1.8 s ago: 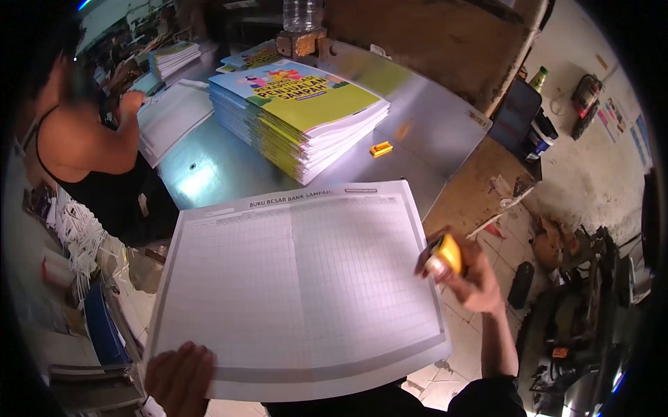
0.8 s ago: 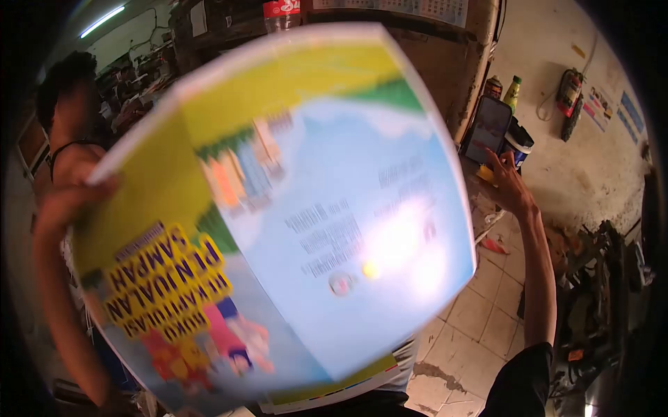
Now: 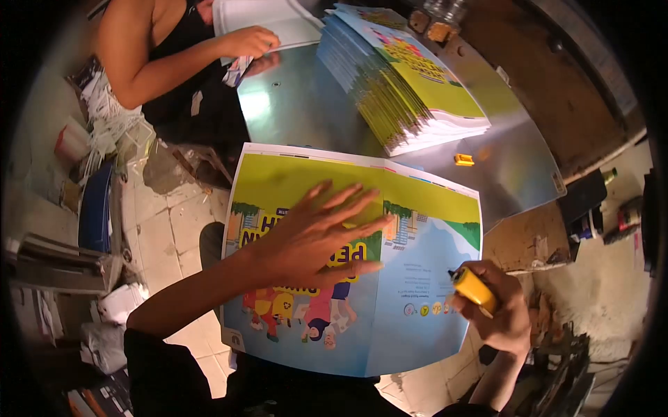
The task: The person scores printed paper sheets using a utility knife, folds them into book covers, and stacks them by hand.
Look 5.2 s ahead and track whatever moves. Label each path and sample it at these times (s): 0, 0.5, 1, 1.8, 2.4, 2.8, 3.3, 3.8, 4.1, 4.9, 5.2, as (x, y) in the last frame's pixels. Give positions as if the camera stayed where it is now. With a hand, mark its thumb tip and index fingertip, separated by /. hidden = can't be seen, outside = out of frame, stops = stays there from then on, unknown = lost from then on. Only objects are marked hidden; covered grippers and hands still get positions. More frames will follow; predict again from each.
yellow stapler-like hand tool: (474, 289) (397, 242) (389, 240) (395, 232) (409, 218) (415, 219) (419, 218) (416, 218) (414, 217) (413, 253) (388, 283)
blue and green ledger booklet: (360, 263) (335, 264) (324, 261) (335, 256) (350, 260) (364, 267) (380, 271) (378, 270) (367, 275) (341, 251) (323, 253)
left hand: (367, 268)/(389, 220) (368, 264)/(376, 207) (368, 262)/(372, 207) (370, 266)/(375, 208) (369, 248)/(373, 221) (364, 232)/(376, 204) (363, 236)/(377, 219) (370, 235)/(368, 216) (282, 184)/(257, 149) (235, 219)/(216, 173) (350, 318)/(359, 252)
right hand: (452, 302)/(458, 275) (396, 255)/(389, 226) (396, 252)/(381, 226) (388, 250)/(383, 226) (398, 213)/(394, 209) (400, 216)/(394, 214) (405, 218)/(396, 215) (402, 216)/(394, 213) (398, 217)/(391, 212) (396, 262)/(398, 242) (388, 292)/(378, 266)

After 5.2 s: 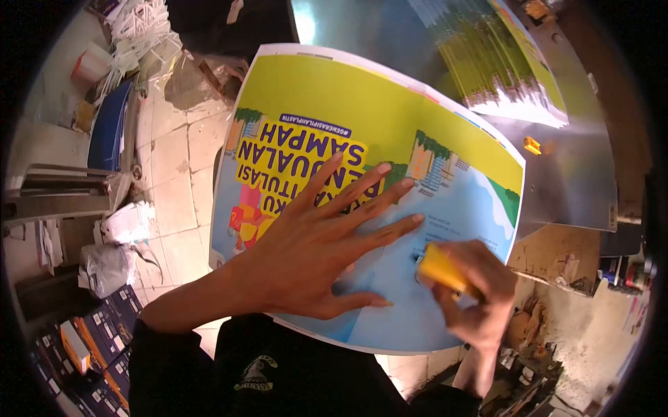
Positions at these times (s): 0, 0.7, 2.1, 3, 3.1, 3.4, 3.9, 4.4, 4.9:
yellow stapler-like hand tool: (444, 270) (401, 295) (537, 205) stops
blue and green ledger booklet: (371, 208) (299, 207) (390, 208) hidden hidden hidden outside (520, 4) (520, 4)
blue and green ledger booklet: (424, 107) (424, 107) (424, 107) (424, 107) (424, 107) (424, 107) (424, 107) (377, 206) (321, 198)
left hand: (384, 300)/(418, 220) (381, 302)/(398, 220) (227, 146)/(229, 134) (370, 393)/outside (481, 405)/outside unknown
right hand: (435, 277)/(438, 244) (405, 300)/(390, 267) (490, 194)/(503, 173) unknown

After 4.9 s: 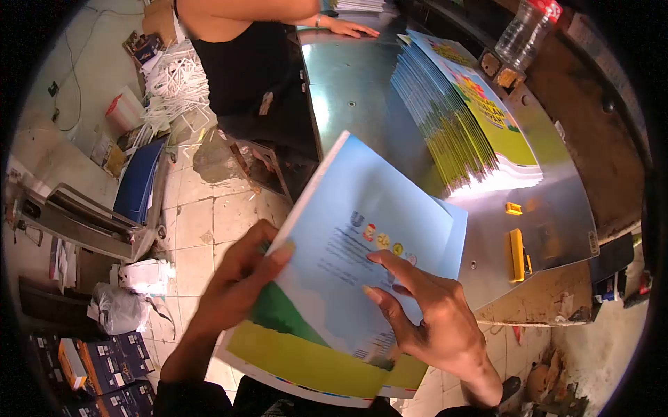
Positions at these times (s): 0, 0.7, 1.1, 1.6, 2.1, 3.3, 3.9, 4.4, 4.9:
yellow stapler-like hand tool: (518, 254) (518, 254) (518, 254) (518, 254) (518, 254) (518, 254) (524, 249) (507, 265) (439, 262)
blue and green ledger booklet: (339, 273) (415, 298) (427, 293) (390, 277) (381, 281) (410, 293) (429, 298) (391, 295) (371, 283)
left hand: (290, 256)/(290, 256) (385, 345)/(403, 302) (400, 329)/(409, 303) (239, 210)/(246, 204) (254, 228)/(258, 230) (296, 242)/(290, 187) (413, 319)/(437, 267) (412, 326)/(431, 278) (413, 319)/(429, 274)
right hand: (378, 296)/(378, 257) (367, 414)/(432, 324) (407, 349)/(452, 304) (520, 346)/(532, 321) (476, 337)/(476, 323) (466, 366)/(505, 324) (522, 248)/(528, 241) (495, 273)/(501, 251) (443, 276)/(437, 245)

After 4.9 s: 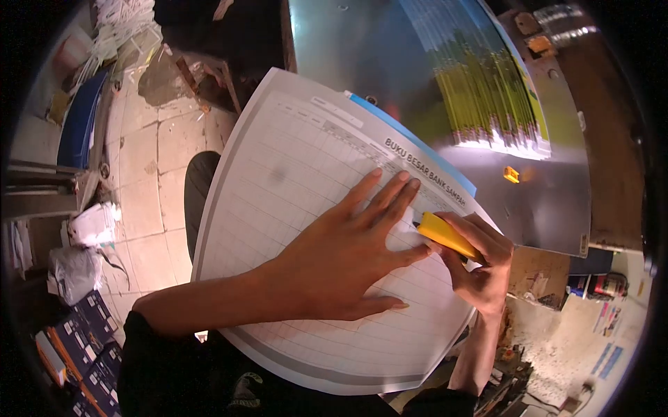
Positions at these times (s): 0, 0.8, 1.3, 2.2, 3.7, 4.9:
yellow stapler-like hand tool: (446, 235) (416, 219) (418, 207) (446, 183) (400, 213) (405, 212)
blue and green ledger booklet: (350, 245) (325, 225) hidden hidden (336, 220) (335, 217)
right hand: (442, 247)/(445, 211) (441, 238)/(436, 208) (429, 239)/(432, 205) (451, 200)/(447, 185) (435, 251)/(427, 217) (427, 246)/(428, 214)

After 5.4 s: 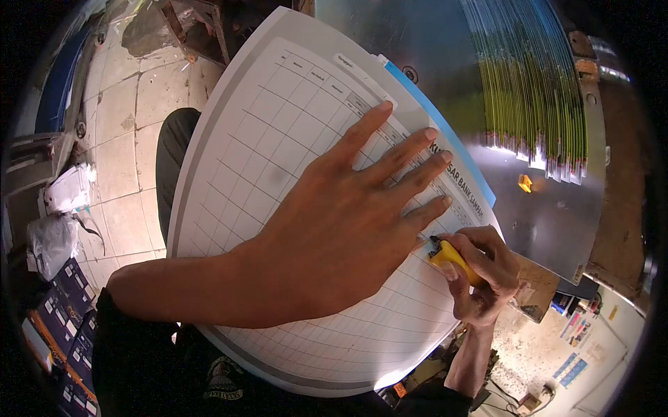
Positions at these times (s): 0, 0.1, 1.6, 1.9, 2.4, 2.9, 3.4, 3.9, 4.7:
yellow stapler-like hand tool: (454, 262) (454, 261) (452, 264) (452, 264) (451, 266) (436, 270) (440, 275) (503, 293) (449, 328)
blue and green ledger booklet: (339, 217) (340, 217) (349, 220) (351, 223) (354, 222) (359, 227) (358, 229) (382, 251) (386, 257)
left hand: (410, 249)/(435, 209) (409, 248)/(434, 209) (410, 245)/(430, 211) (411, 245)/(430, 211) (411, 242)/(433, 211) (414, 241)/(436, 211) (415, 240)/(439, 210) (425, 222)/(461, 188) (373, 349)/(404, 249)
right hand: (443, 263)/(449, 232) (443, 263)/(449, 232) (442, 259)/(448, 235) (441, 262)/(450, 236) (435, 267)/(448, 239) (415, 280)/(436, 254) (417, 283)/(440, 261) (478, 293)/(501, 260) (425, 327)/(452, 308)

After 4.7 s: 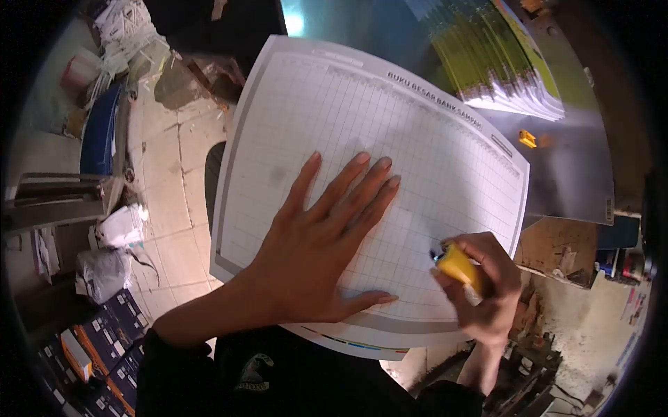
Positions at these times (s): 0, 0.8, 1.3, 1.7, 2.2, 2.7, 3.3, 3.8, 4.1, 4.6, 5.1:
yellow stapler-like hand tool: (459, 267) (421, 273) (416, 275) (421, 271) (424, 266) (432, 251) (433, 275) (414, 274) (413, 275) (419, 279) (419, 283)
blue and green ledger booklet: (376, 198) (344, 197) (344, 197) (343, 197) (343, 197) (347, 191) (345, 196) stops
right hand: (438, 274)/(452, 238) (418, 284)/(417, 248) (418, 279)/(412, 250) (415, 283)/(417, 249) (420, 277)/(416, 241) (416, 262)/(421, 226) (431, 277)/(425, 246) (413, 282)/(412, 250) (409, 282)/(407, 254) (410, 293)/(409, 255) (396, 303)/(405, 259)

